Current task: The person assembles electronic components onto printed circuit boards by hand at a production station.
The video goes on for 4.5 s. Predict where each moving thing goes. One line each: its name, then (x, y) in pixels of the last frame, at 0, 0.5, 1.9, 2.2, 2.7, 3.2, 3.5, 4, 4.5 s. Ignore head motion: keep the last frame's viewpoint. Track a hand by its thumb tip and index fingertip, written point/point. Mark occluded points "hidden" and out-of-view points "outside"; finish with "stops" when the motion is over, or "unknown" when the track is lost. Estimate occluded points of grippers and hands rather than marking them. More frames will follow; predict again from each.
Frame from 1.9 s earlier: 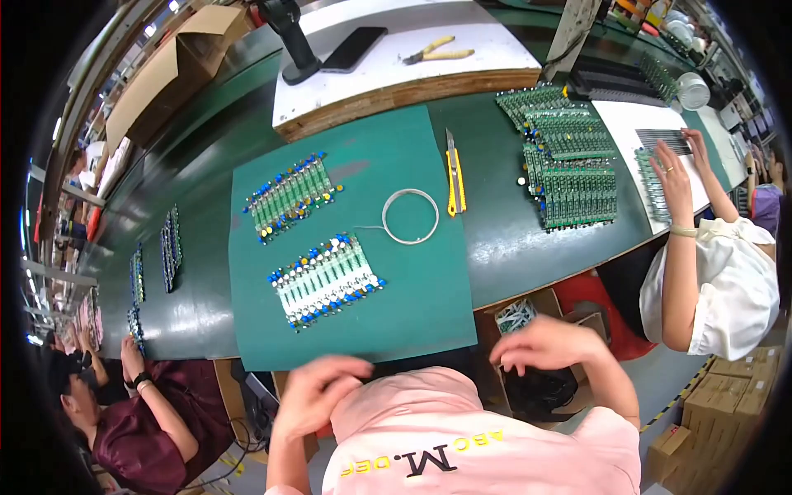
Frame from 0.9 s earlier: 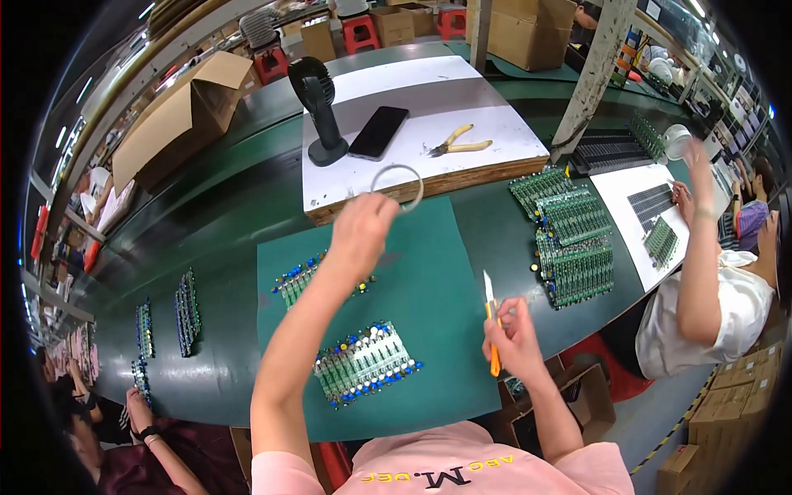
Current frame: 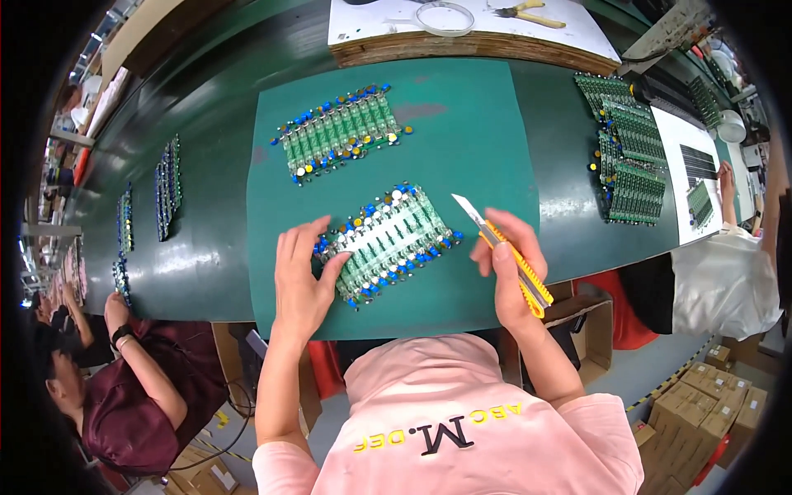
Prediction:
yellow utility knife: (507, 257) (479, 255) (461, 270) (455, 268) (446, 275) (443, 282) (452, 293) (438, 301) (421, 294)
left hand: (343, 251)/(327, 214) (407, 198)/(411, 181) (377, 209)/(401, 193) (379, 211)/(403, 194) (378, 213)/(403, 194) (375, 213)/(404, 193) (373, 214)/(403, 193) (374, 213)/(407, 190) (341, 239)/(346, 219)
right hand: (484, 248)/(482, 228) (449, 239)/(441, 222) (434, 251)/(422, 233) (431, 250)/(417, 234) (421, 254)/(407, 238) (420, 260)/(403, 246) (421, 267)/(404, 252) (415, 275)/(398, 262) (402, 273)/(384, 260)

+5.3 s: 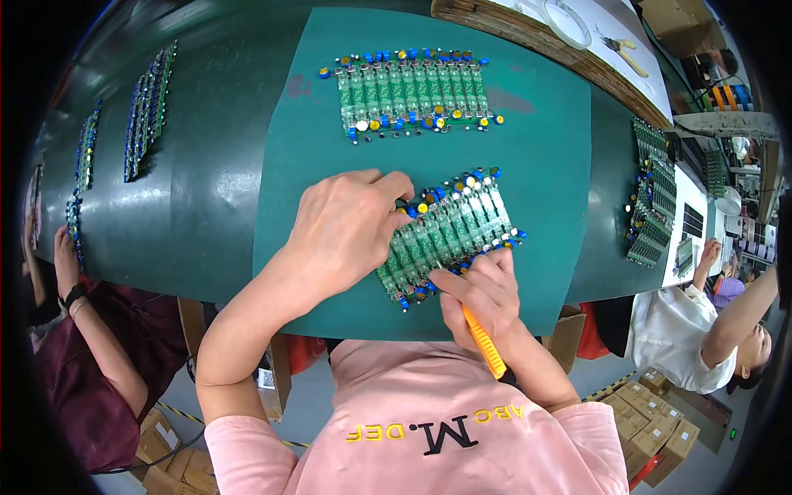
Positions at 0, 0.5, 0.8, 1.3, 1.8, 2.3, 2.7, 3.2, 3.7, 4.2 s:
yellow utility knife: (471, 321) (460, 327) (453, 330) (452, 331) (437, 326) (425, 330) (495, 343) (537, 327) (551, 310) (531, 313)
green circuit board panel: (441, 239) (441, 239) (441, 239) (441, 239) (441, 239) (441, 239) (429, 223) (443, 257) (472, 277) (463, 273)
right hand: (442, 286)/(432, 276) (433, 292)/(421, 283) (424, 290)/(412, 280) (427, 293)/(413, 282) (415, 294)/(400, 284) (405, 296)/(390, 288) (470, 323)/(465, 311) (519, 305)/(519, 290) (534, 288)/(528, 276) (513, 290)/(511, 278)

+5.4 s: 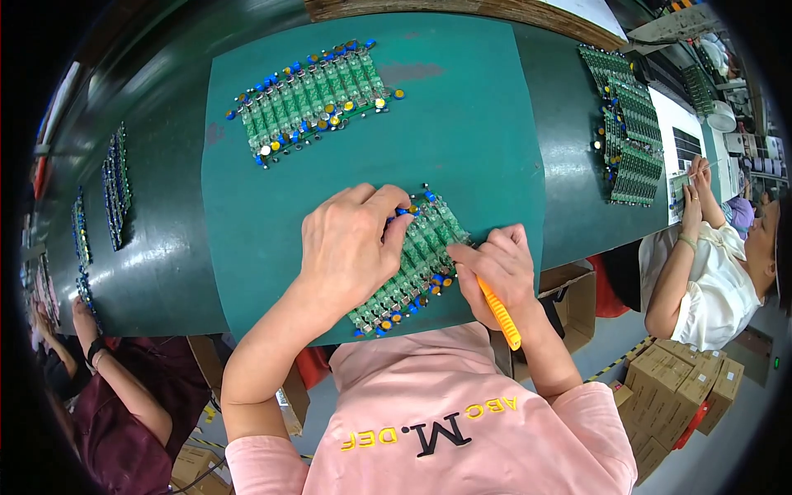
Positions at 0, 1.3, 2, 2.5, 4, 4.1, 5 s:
yellow utility knife: (485, 291) (504, 310) (554, 314) (505, 300) (456, 330) (452, 328) (448, 345)
left hand: (392, 220)/(396, 208) (389, 218)/(395, 207) (329, 225)/(329, 222) (284, 204)/(279, 195) (369, 242)/(370, 231) stops
right hand: (460, 265)/(450, 255) (468, 290)/(457, 281) (546, 307)/(526, 309) (479, 287)/(464, 273) (430, 297)/(415, 293) (428, 296)/(413, 292) (418, 316)/(405, 309)

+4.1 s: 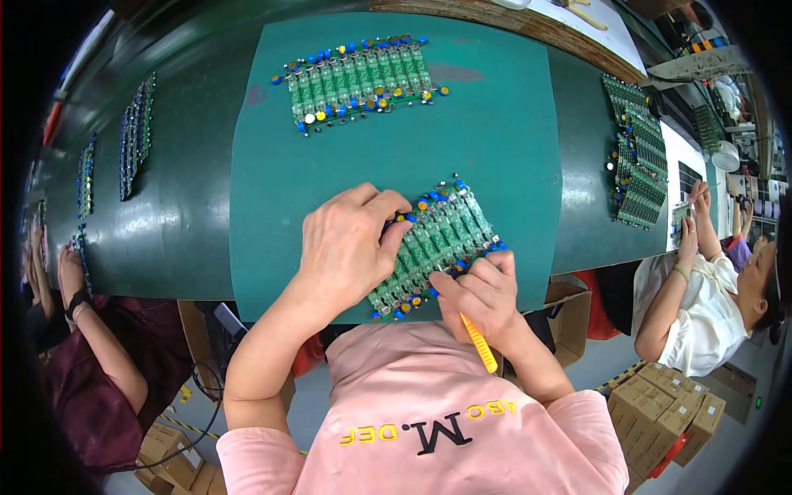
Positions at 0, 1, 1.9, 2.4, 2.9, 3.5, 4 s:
yellow utility knife: (465, 318) (459, 335) (428, 333) (419, 334) (415, 344) (515, 246) (515, 209)
green circuit board panel: (426, 247) (426, 247) (426, 247) (426, 247) (426, 247) (427, 251) (406, 245)
left hand: (396, 225)/(399, 214) (394, 225)/(397, 214) (356, 248)/(357, 233) unknown
right hand: (444, 286)/(432, 278) (431, 305)/(422, 295) (408, 304)/(393, 294) (398, 308)/(384, 297) (389, 314)/(375, 310) (493, 215)/(491, 197) (471, 195)/(475, 167)

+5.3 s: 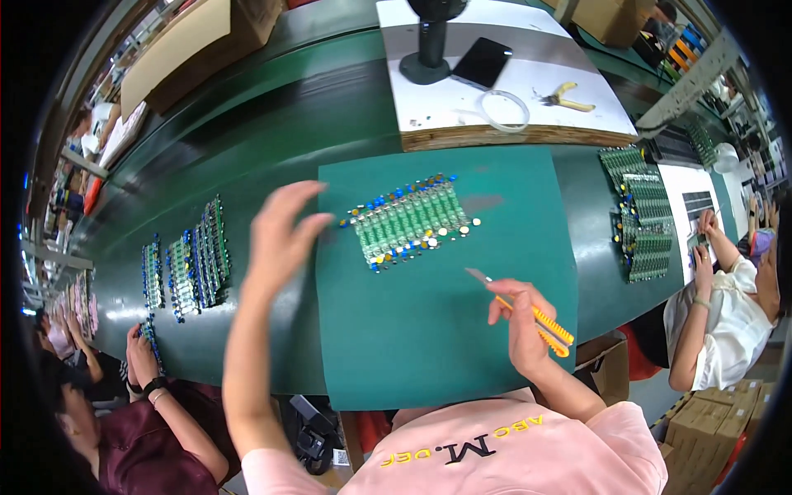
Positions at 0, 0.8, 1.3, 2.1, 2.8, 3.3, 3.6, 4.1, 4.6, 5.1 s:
yellow utility knife: (526, 316) (552, 315) (537, 312) (528, 326) (536, 341) (532, 350) (513, 344) (509, 356) (501, 359) (496, 369)
green circuit board panel: (408, 223) (475, 313) stops
left hand: (324, 219)/(323, 188) (453, 294)/(462, 271) (455, 296)/(470, 276) (453, 295)/(468, 277) (446, 299)/(465, 278) (446, 300)/(466, 279) (447, 300)/(467, 278) (446, 301)/(469, 276) (426, 324)/(433, 302) (425, 324)/(426, 312)
right hand: (514, 299)/(489, 288) (524, 302)/(517, 290) (507, 303)/(501, 292) (504, 315)/(495, 304) (503, 326)/(493, 317) (499, 333)/(488, 325) (490, 332)/(479, 324) (485, 340)/(474, 331) (478, 345)/(466, 338) (473, 349)/(460, 344)

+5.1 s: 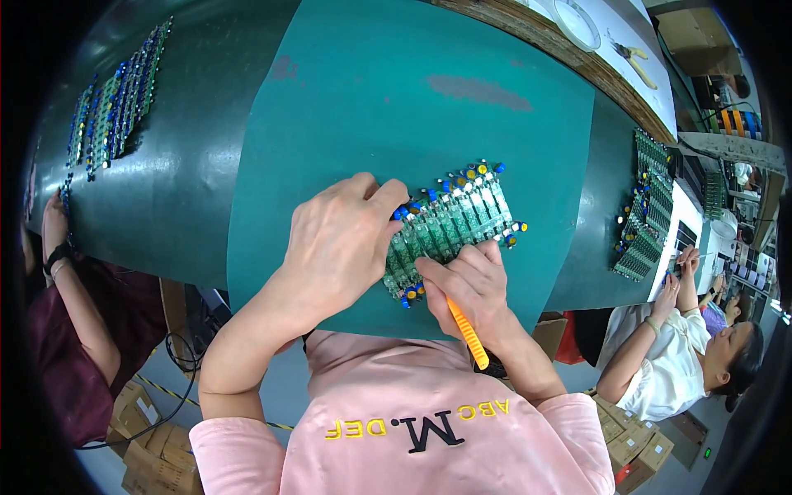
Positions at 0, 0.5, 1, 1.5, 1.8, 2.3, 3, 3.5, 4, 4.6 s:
yellow utility knife: (455, 313) (450, 320) (448, 320) (447, 328) (439, 329) (429, 329) (522, 336) (525, 317) (535, 307) (499, 315)
green circuit board panel: (445, 231) (445, 231) (445, 231) (445, 231) (445, 231) (445, 231) (412, 233) (416, 245) (443, 275) (440, 273)
left hand: (382, 224)/(389, 208) (382, 224)/(386, 206) (381, 223)/(388, 204) (382, 225)/(390, 204) (381, 223)/(390, 202) (382, 224)/(389, 203) (418, 324)/(415, 302) (325, 211)/(328, 198) (397, 254)/(404, 213) (436, 242)/(453, 226)
right hand: (433, 277)/(420, 266) (420, 285)/(408, 273) (420, 282)/(408, 270) (416, 294)/(407, 283) (409, 290)/(396, 277) (400, 290)/(388, 281) (498, 307)/(498, 290) (502, 293)/(501, 275) (522, 277)/(516, 259) (484, 284)/(481, 272)

